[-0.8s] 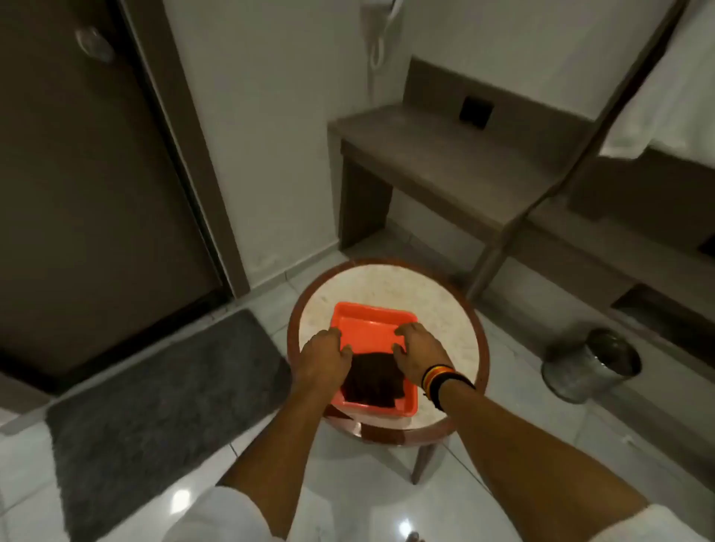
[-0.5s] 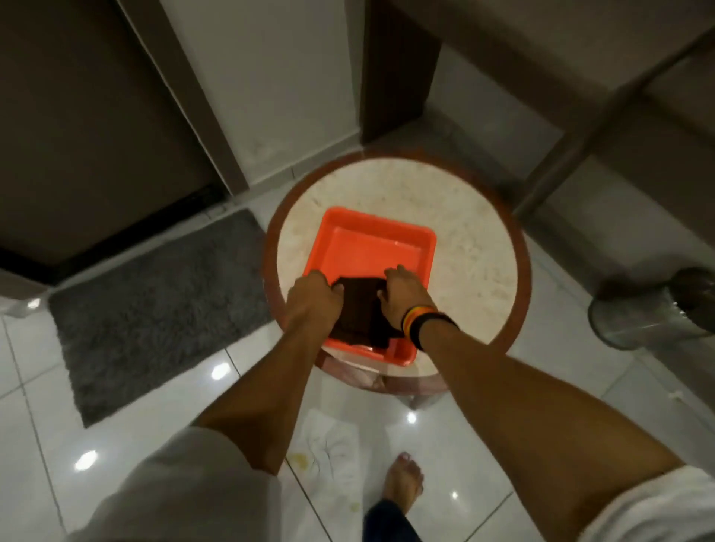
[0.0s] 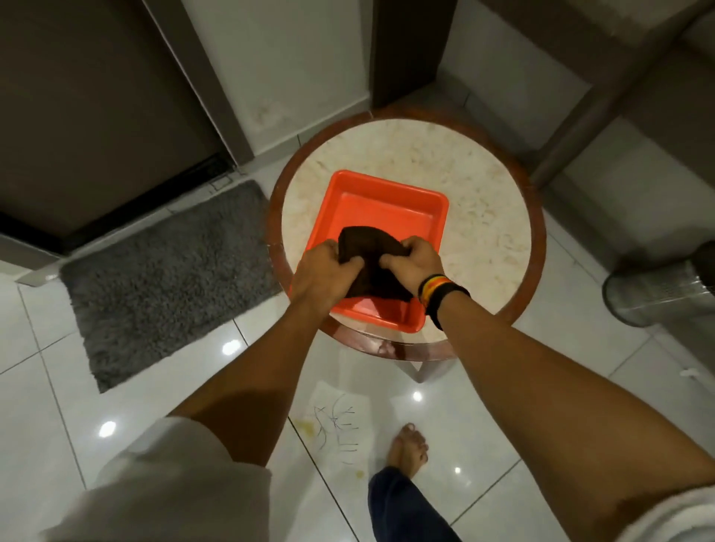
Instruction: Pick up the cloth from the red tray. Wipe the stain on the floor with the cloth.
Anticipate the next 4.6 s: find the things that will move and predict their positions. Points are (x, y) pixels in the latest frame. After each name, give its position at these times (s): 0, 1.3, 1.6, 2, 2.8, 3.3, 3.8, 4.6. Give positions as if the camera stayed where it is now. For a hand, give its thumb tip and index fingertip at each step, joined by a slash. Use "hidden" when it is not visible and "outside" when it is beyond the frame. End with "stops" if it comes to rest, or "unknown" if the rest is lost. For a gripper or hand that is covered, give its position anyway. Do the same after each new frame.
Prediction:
dark brown cloth: (372, 263) (355, 493) (362, 473) (351, 452) (327, 392) (315, 397) (286, 417) (332, 434)
left hand: (359, 260)/(347, 265) (324, 495)/(321, 484) (292, 475)/(260, 429) (283, 487)/(259, 425) stops
right hand: (382, 260)/(393, 255) (363, 487)/(396, 480) (343, 464)/(375, 469) (338, 470)/(351, 442) (315, 405)/(331, 384) (301, 411)/(315, 389) (275, 434)/(276, 406) (319, 432)/(344, 424)

